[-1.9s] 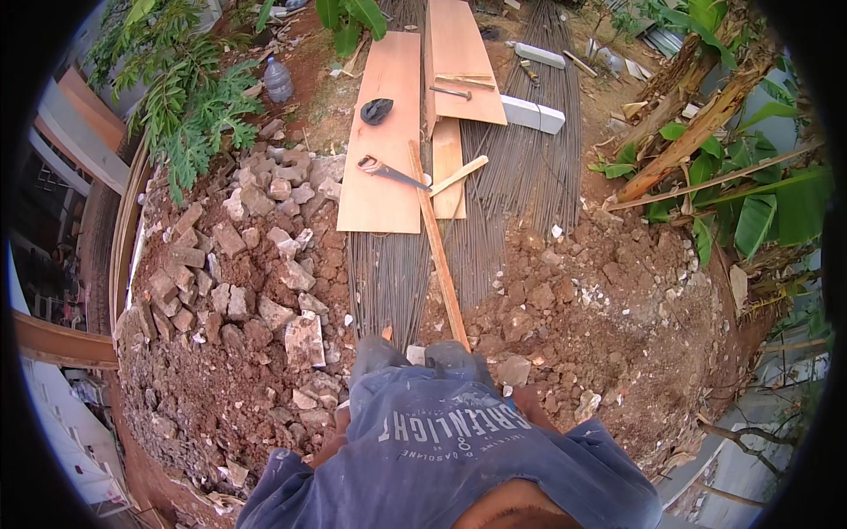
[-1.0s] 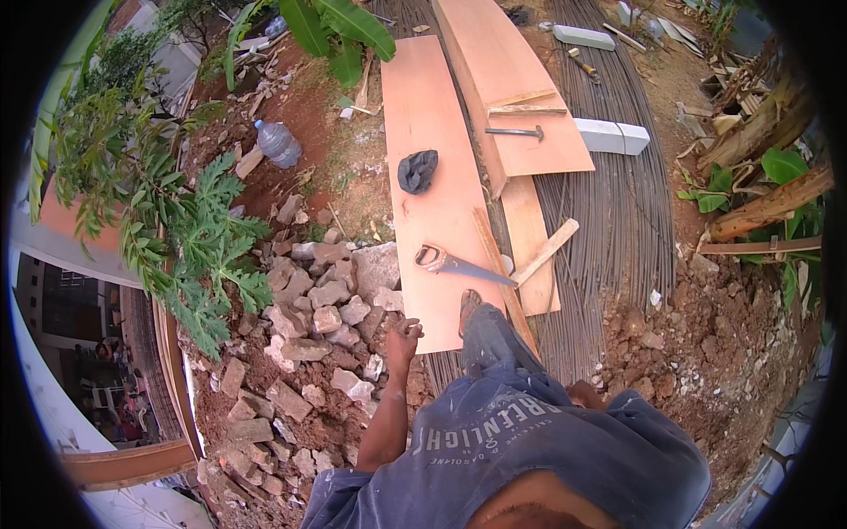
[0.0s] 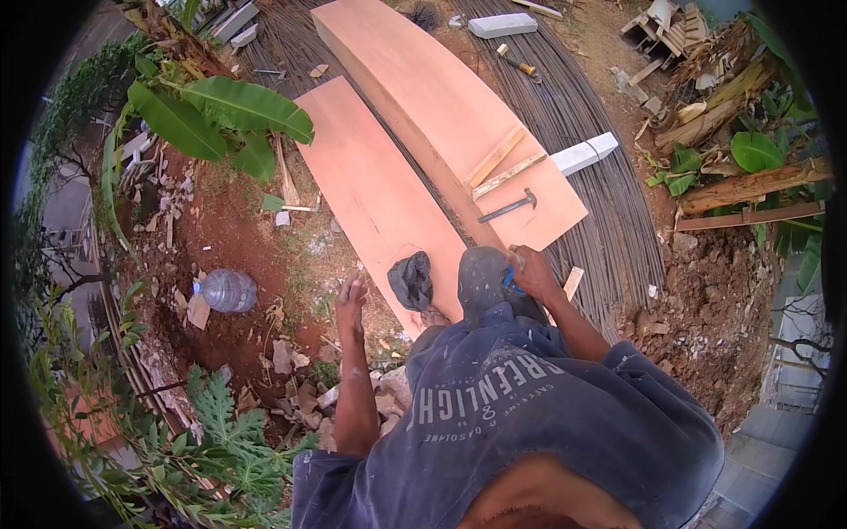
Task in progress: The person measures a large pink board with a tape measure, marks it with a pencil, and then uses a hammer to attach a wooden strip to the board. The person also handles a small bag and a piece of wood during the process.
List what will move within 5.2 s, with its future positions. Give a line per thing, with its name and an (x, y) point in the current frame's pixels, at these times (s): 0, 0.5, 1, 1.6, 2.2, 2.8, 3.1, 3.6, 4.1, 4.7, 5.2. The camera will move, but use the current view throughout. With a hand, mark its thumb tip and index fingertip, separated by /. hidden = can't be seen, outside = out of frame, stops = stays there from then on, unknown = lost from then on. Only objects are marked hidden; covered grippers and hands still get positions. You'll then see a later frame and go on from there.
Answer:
blue tape measure with yellow blade: (510, 279) (374, 222) (319, 184) (297, 144) (328, 125) (391, 129) (382, 85) (369, 94) (371, 87) (372, 83) (368, 90)
short orange-tan wooden strip: (496, 157) (496, 157) (496, 157) (498, 155) (492, 138) stops
thin nail-like marking tool: hidden hidden hidden (415, 237) (415, 237) (415, 237) (415, 237) (415, 237) (415, 237) (408, 232) (422, 121)
left hand: (355, 285)/(355, 281) (359, 190)/(378, 195) (337, 180)/(337, 190) (315, 148)/(309, 156) (340, 128)/(334, 132) (405, 133)/(403, 136) (383, 98)/(381, 98) (381, 100)/(381, 100) (379, 92)/(375, 90) (380, 90)/(375, 87) (379, 96)/(378, 96)
right hand: (503, 256)/(507, 260) (364, 186)/(371, 202) (427, 133)/(415, 145) (472, 190)/(497, 198) (477, 148)/(483, 165) (442, 180)/(438, 184) (455, 198)/(451, 203) (450, 204)/(441, 210) (392, 268)/(387, 267) (413, 244)/(412, 248) (413, 131)/(415, 137)

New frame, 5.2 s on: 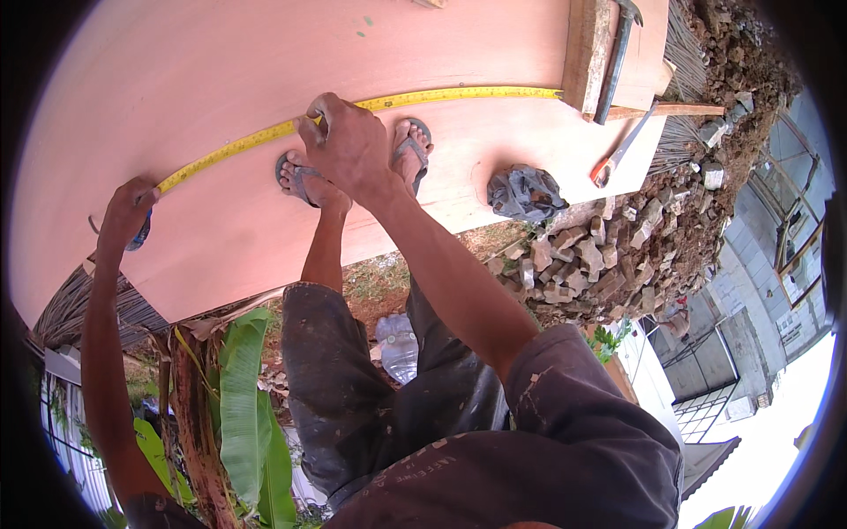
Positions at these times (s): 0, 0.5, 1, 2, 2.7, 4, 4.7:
blue tape measure with yellow blade: (139, 229) (169, 217) (102, 297) (59, 310) (74, 282) (55, 306) (51, 330)
thin nail-like marking tool: (318, 122) (277, 130) hidden hidden (70, 265) (87, 236) hidden
left hand: (152, 193)/(149, 191) (180, 182)/(179, 181) (99, 287)/(99, 282) (70, 279)/(71, 278) (74, 270)/(75, 270) (51, 292)/(52, 295) (47, 315)/(49, 310)
right hand: (306, 127)/(321, 120) (284, 129)/(311, 126) (332, 111)/(354, 110) (289, 124)/(321, 108) (95, 244)/(102, 241) (111, 219)/(120, 217) (118, 217)/(126, 216)

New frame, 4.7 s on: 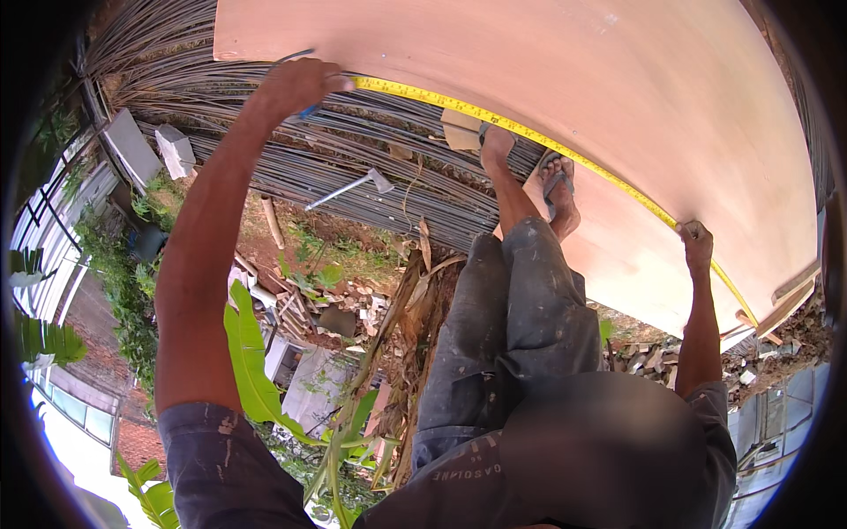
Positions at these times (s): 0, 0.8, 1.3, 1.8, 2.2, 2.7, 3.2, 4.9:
blue tape measure with yellow blade: (310, 104) (280, 86) (292, 86) (306, 71) (299, 73) (224, 74) (233, 71) (235, 72)
thin nail-like marking tool: hidden hidden hidden (407, 68) (424, 59) (431, 63) (432, 65) (437, 66)
left hand: (355, 83)/(338, 76) (319, 60)/(305, 59) (328, 62)/(306, 66) (337, 61)/(328, 60) (319, 63)/(308, 62) (259, 52)/(247, 56) (264, 51)/(251, 56) (262, 53)/(256, 48)
right hand: (680, 227)/(683, 235) (687, 234)/(691, 246) (635, 185)/(639, 189) (387, 71)/(409, 78) (395, 70)/(417, 82) (402, 72)/(426, 84) (406, 73)/(428, 83) (413, 70)/(437, 80)

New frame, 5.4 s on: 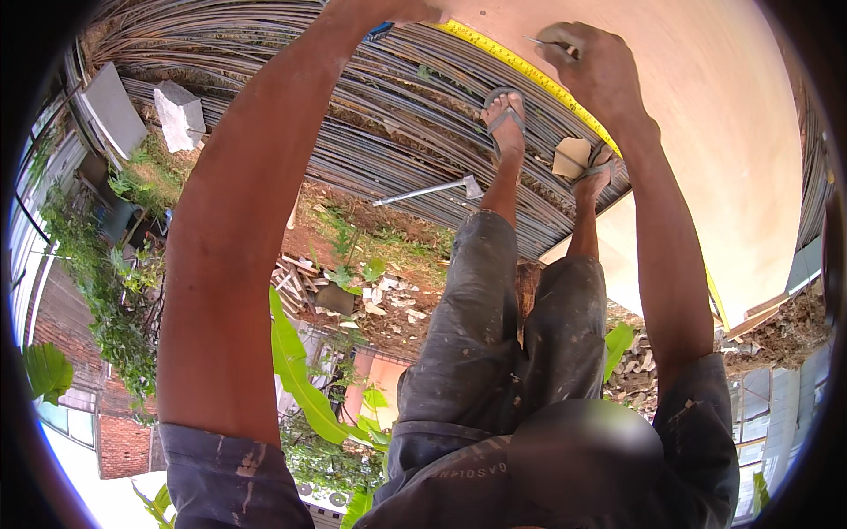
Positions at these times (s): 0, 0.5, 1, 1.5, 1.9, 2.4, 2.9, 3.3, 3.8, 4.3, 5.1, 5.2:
blue tape measure with yellow blade: (381, 25) (390, 23) (392, 22) (392, 20) (388, 23) (394, 23) (408, 19) (387, 23) (383, 30) hidden hidden hidden
thin nail-like marking tool: (549, 44) (517, 35) (517, 38) (514, 38) (511, 37) (513, 29) (572, 13) (513, 26) (513, 30) (510, 28) (525, 10) (527, 10)
left hand: (427, 19)/(400, 5) (432, 12)/outside (491, 71)/(474, 58) (523, 104)/(509, 97) (519, 104)/(506, 100) (517, 102)/(506, 101) (457, 24)/(440, 20) (425, 14)/(408, 8) (423, 12)/(410, 6) stops
right hand: (546, 43)/(549, 31) (525, 39)/(518, 33) (527, 49)/(520, 39) (523, 44)/(517, 34) (518, 47)/(521, 30) (526, 39)/(516, 22) (577, 17)/(566, 11) (527, 37)/(517, 23) (526, 39)/(515, 24) (523, 36)/(514, 25) (545, 5)/(541, 0) (548, 9)/(545, 6)

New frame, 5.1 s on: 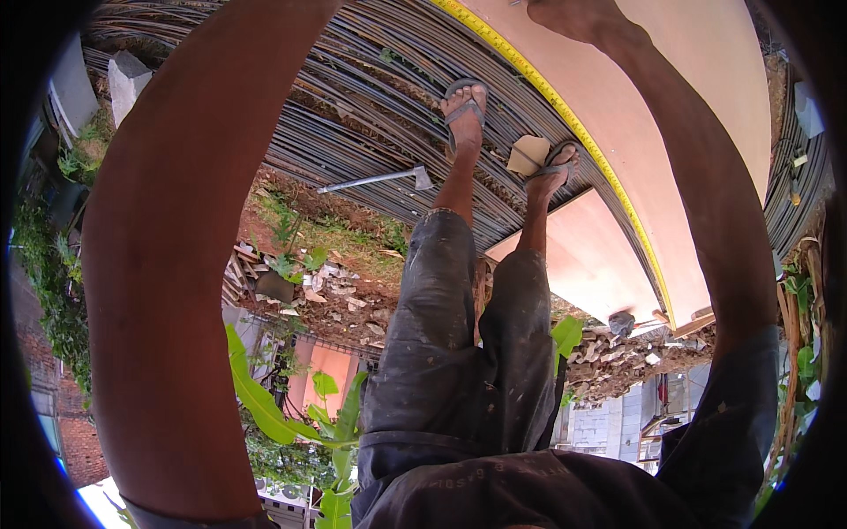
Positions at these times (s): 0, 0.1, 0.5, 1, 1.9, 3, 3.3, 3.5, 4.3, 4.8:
blue tape measure with yellow blade: hidden hidden hidden hidden hidden outside outside outside (183, 342) (372, 474)
thin nail-like marking tool: (519, 3) (521, 3) (518, 9) (514, 16) (496, 20) hidden hidden hidden hidden hidden
left hand: outside outside outside outside outside outside outside outside (263, 166)/(226, 138) (459, 483)/(416, 469)
right hand: (542, 1)/outside (545, 5)/(541, 2) (544, 4)/(536, 4) (525, 25)/(515, 8) (510, 33)/(493, 10) (576, 176)/(566, 159) (622, 188)/(603, 190) (624, 188)/(603, 186) (618, 308)/(610, 301) (626, 292)/(610, 280)

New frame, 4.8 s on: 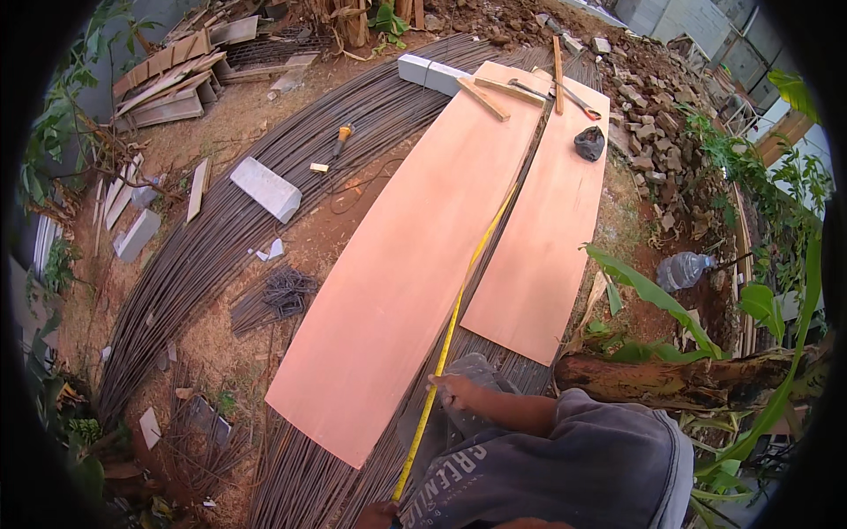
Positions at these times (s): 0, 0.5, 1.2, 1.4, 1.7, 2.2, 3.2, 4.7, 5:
blue tape measure with yellow blade: (390, 521) hidden hidden hidden hidden (433, 472) (466, 327) (585, 141) (587, 118)
thin nail-like marking tool: hidden hidden hidden hidden hidden hidden (508, 288) (602, 131) (610, 139)
left hand: (392, 505)/(398, 512) (394, 504)/(401, 513) (409, 476)/(414, 487) (412, 471)/(418, 483) (419, 464)/(424, 476) (445, 441)/(446, 457) (485, 282)/(471, 299) (571, 123)/(580, 135) (581, 110)/(586, 119)
right hand: (428, 376)/(429, 387) (458, 350)/(457, 355) (436, 360)/(433, 363) (431, 361)/(430, 366) (439, 343)/(438, 352) (467, 372)/(473, 381) (504, 288)/(505, 299) (602, 128)/(598, 132) (609, 137)/(609, 142)

